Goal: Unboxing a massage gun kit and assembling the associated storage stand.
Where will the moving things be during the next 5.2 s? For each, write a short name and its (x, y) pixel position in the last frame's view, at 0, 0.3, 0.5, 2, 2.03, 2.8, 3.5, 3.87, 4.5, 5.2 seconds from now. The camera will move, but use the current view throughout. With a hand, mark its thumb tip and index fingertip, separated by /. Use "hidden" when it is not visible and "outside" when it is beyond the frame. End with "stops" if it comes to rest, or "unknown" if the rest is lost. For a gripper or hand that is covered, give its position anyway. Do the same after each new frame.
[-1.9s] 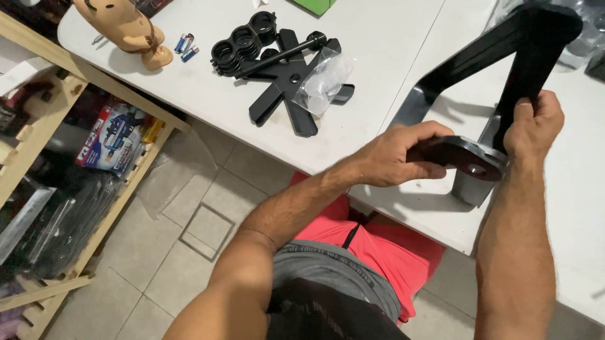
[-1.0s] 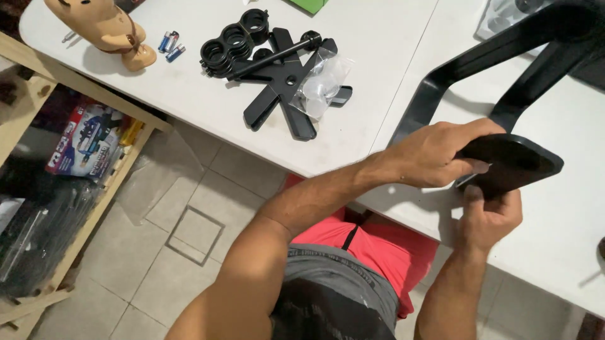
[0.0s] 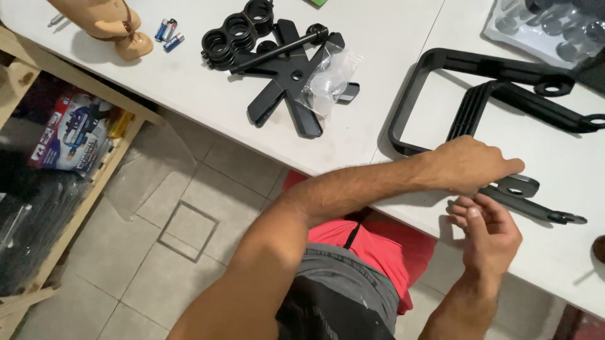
black six-armed star plates: (297, 76) (297, 76) (297, 76) (297, 76) (297, 76) (303, 79) (308, 89) (362, 188) (391, 222) (379, 209)
black axle rod: (279, 52) (279, 52) (279, 52) (341, 63) (349, 77) (395, 118) stops
small clear plastic bag: (330, 80) (330, 80) (347, 74) (446, 35) stops
thin yellow rubber band: hidden hidden hidden hidden hidden hidden hidden (369, 187) (380, 191) (389, 195)
left hand: (477, 174)/(501, 171) (446, 147)/(455, 122) (353, 104)/(351, 65) (330, 69)/(338, 51) (341, 78)/(351, 54) (322, 103)/(325, 55) (313, 109)/(327, 37) (326, 174)/(405, 123) (386, 218)/(432, 163) (359, 204)/(406, 156)
right hand: (473, 206)/(477, 196) (446, 201)/(446, 200) (426, 201)/(427, 202) (423, 200)/(423, 203) (423, 199)/(423, 203) (421, 199)/(424, 202) (428, 203)/(425, 205) (421, 213)/(424, 213) (416, 202)/(415, 204) (403, 196)/(412, 198)

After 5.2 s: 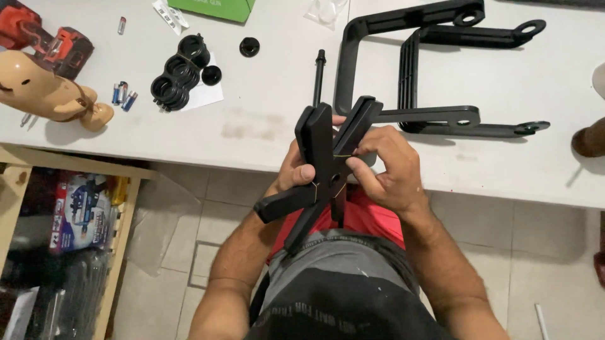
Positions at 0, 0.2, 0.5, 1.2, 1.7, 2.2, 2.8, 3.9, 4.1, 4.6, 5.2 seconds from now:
black six-armed star plates: (331, 176) (336, 176) (342, 170) (322, 179) (331, 177) (328, 183) (338, 213) (341, 207) (361, 203) (371, 186) (371, 172)
thin yellow rubber band: (338, 161) (345, 163) (353, 158) (333, 164) (344, 163) (332, 196) (347, 195) (343, 195) (358, 192) (362, 198) (364, 185)
left hand: (312, 178)/(343, 122) (322, 178)/(354, 121) (331, 176)/(363, 119) (303, 184)/(339, 125) (321, 178)/(351, 123) (329, 179)/(354, 132) (324, 212)/(352, 155) (348, 240)/(331, 157) (325, 230)/(320, 150) (355, 169)/(345, 168) (344, 136)/(347, 146)
right hand: (350, 157)/(360, 155) (354, 160)/(363, 160) (360, 157)/(368, 158) (340, 164)/(348, 166) (347, 165)/(355, 161) (349, 167)/(344, 170) (368, 184)/(376, 181) (328, 233)/(348, 176) (353, 207)/(383, 168) (382, 176)/(393, 150) (397, 173)/(394, 143)

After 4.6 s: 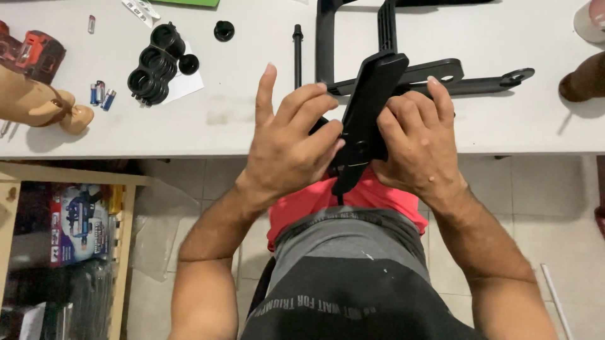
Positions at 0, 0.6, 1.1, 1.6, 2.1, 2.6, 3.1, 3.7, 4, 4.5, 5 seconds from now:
black six-armed star plates: (359, 142) (358, 128) (372, 113) (367, 114) (369, 109) (367, 112) (370, 110) stops
thin yellow rubber band: (354, 161) (354, 149) (355, 96) (351, 96) (353, 91) (355, 89) (362, 85) (357, 86) (356, 84) (358, 83) (357, 88)
left hand: (342, 130)/(332, 129) (329, 99)/(333, 111) (344, 136)/(352, 142) (340, 131)/(346, 147) (353, 130)/(351, 136) (336, 94)/(339, 96) (341, 81)/(350, 71) (335, 91)/(353, 74) (341, 92)/(347, 80) (338, 88)/(350, 56) (336, 95)/(348, 77)
right hand: (372, 138)/(380, 108) (387, 134)/(380, 101) (381, 134)/(408, 97) (381, 135)/(403, 98) (360, 120)/(405, 93) (357, 123)/(401, 95) (365, 120)/(404, 93) (360, 118)/(406, 93) (361, 116)/(405, 91) (386, 132)/(410, 94) (385, 130)/(410, 96)

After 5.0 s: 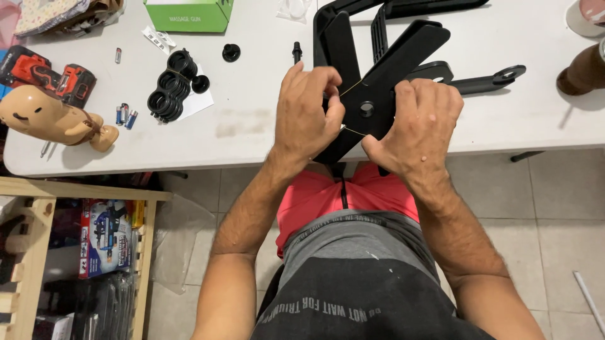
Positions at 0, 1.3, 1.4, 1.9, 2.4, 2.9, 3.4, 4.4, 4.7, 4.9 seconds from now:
black six-armed star plates: (366, 108) (362, 109) (362, 109) (362, 111) (360, 114) (349, 132) (345, 151) (360, 133) (361, 148) (365, 151)
thin yellow rubber band: (348, 91) (342, 90) (340, 92) (341, 93) (342, 104) (315, 79) (346, 170) (348, 163) (343, 174) (339, 175)
left hand: (330, 98)/(338, 81) (322, 103)/(331, 74) (319, 104)/(331, 79) (318, 107)/(331, 96) (330, 125)/(326, 127) (291, 67)/(274, 96) (287, 77)/(272, 103) (314, 161)/(325, 127) (321, 163)/(324, 142) (311, 155)/(303, 148)
right hand: (380, 129)/(400, 94) (374, 129)/(396, 96) (373, 130)/(395, 97) (372, 130)/(395, 97) (353, 125)/(392, 99) (355, 145)/(378, 114) (353, 158)/(367, 125) (350, 168)/(371, 123) (367, 173)/(372, 141) (374, 169)/(377, 140)

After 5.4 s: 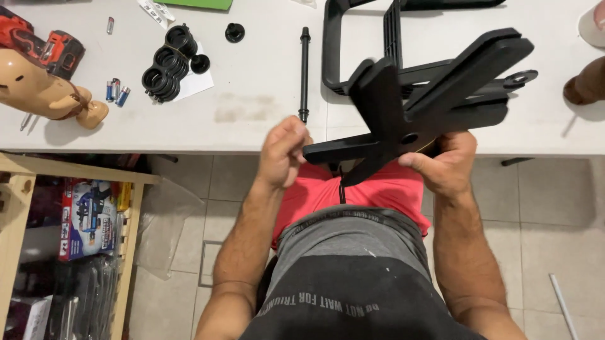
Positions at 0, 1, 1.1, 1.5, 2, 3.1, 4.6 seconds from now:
black U-shaped stand frame: (332, 45) (332, 45) (332, 45) (332, 45) (332, 45) outside outside
black U-shaped stand frame: (392, 43) (392, 43) (392, 43) (392, 43) (392, 43) (392, 43) (378, 76)
black six-armed star plates: (406, 132) (303, 125) (271, 116) (235, 109) (242, 104) (250, 78) (250, 78)
thin yellow rubber band: (425, 146) (379, 156) (387, 152) (419, 133) (458, 111) stops
left hand: (302, 129)/(300, 138) (305, 149)/(310, 128) (279, 138)/(280, 115) (239, 124)/(249, 108) (242, 120)/(240, 112) (312, 107)/(302, 80) (349, 83)/(343, 65)
right hand: (402, 152)/(418, 129) (379, 163)/(382, 160) (399, 150)/(401, 153) (468, 132)/(484, 106) (473, 105)/(477, 97) (456, 74)/(477, 59) (561, 94)/(601, 93)

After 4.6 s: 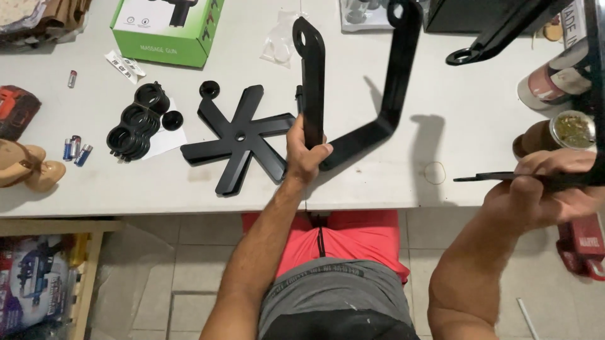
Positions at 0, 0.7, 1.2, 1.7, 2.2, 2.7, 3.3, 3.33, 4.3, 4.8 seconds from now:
black U-shaped stand frame: (596, 94) (522, 62) (451, 72) (477, 78) (467, 67) (422, 87) (375, 156) (378, 159) (398, 122) (421, 114)
black U-shaped stand frame: (357, 142) (348, 164) (325, 154) (337, 153) (328, 157) (317, 167) (298, 172) (298, 171) (330, 162) (327, 162)
left hand: (330, 146)/(323, 129) (311, 121)/(323, 107) (324, 94)/(341, 87) (333, 85)/(333, 87) (337, 86)/(339, 98) (323, 87)/(342, 88) (298, 77)/(317, 94) (300, 78)/(319, 94) (338, 87)/(345, 94) (348, 89)/(344, 101)
right hand: (526, 176)/(557, 172) (479, 150)/(500, 151) (436, 156)/(456, 147) (439, 146)/(473, 127) (503, 111)/(489, 105) (435, 183)/(433, 172) (423, 158)/(419, 161) (427, 154)/(421, 158) (365, 149)/(373, 122) (403, 162)/(412, 157)

